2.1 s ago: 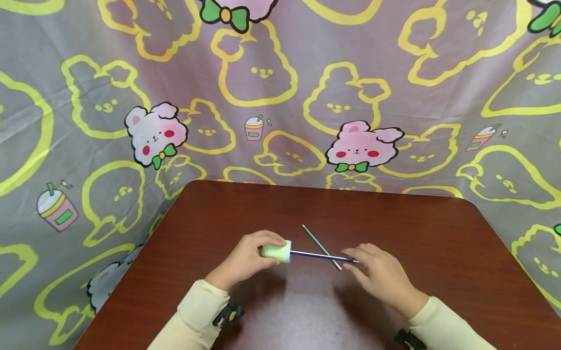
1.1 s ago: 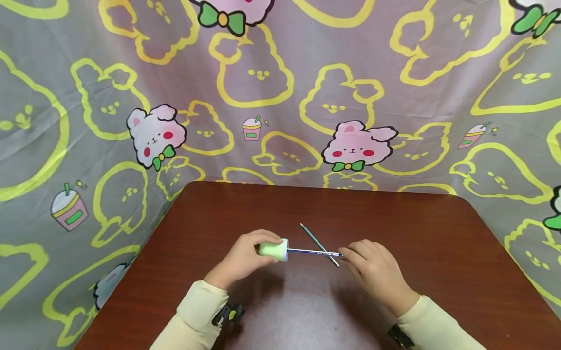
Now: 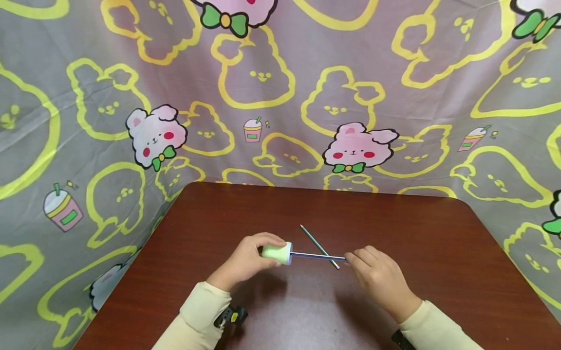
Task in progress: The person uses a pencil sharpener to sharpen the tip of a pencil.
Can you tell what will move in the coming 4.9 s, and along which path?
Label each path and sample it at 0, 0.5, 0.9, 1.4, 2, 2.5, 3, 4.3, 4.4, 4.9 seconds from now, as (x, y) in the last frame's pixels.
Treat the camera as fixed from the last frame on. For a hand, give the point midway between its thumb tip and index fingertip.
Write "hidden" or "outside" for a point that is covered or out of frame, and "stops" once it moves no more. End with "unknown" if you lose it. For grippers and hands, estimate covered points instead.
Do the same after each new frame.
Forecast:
light green pencil sharpener: (278, 253) (281, 254) (277, 251) (279, 253) (281, 254) (277, 251) (273, 249) (269, 244) stops
dark blue pencil: (321, 257) (322, 261) (318, 254) (320, 262) (322, 263) (321, 262) (323, 260) (327, 247) stops
right hand: (346, 260) (341, 269) (343, 257) (338, 271) (341, 272) (342, 271) (348, 270) (350, 265) stops

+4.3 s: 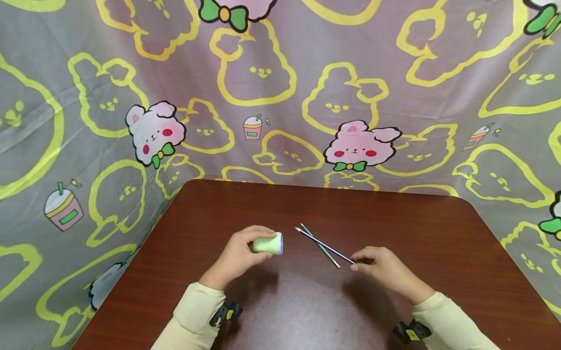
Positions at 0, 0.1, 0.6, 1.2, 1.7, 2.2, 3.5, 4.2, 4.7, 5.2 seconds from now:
dark blue pencil: (327, 247) (328, 245) (330, 244) (335, 236) (339, 236) stops

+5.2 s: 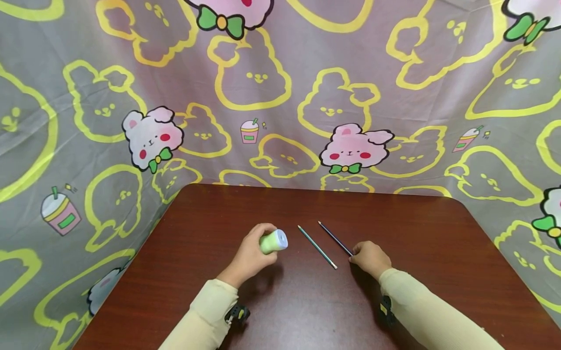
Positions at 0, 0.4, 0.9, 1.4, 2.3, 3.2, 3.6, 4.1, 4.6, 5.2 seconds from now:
light green pencil sharpener: (273, 242) (275, 241) (276, 240) (279, 241) (279, 239) (282, 243) (284, 243) stops
left hand: (275, 243) (275, 243) (276, 242) (280, 242) (281, 242) (283, 244) stops

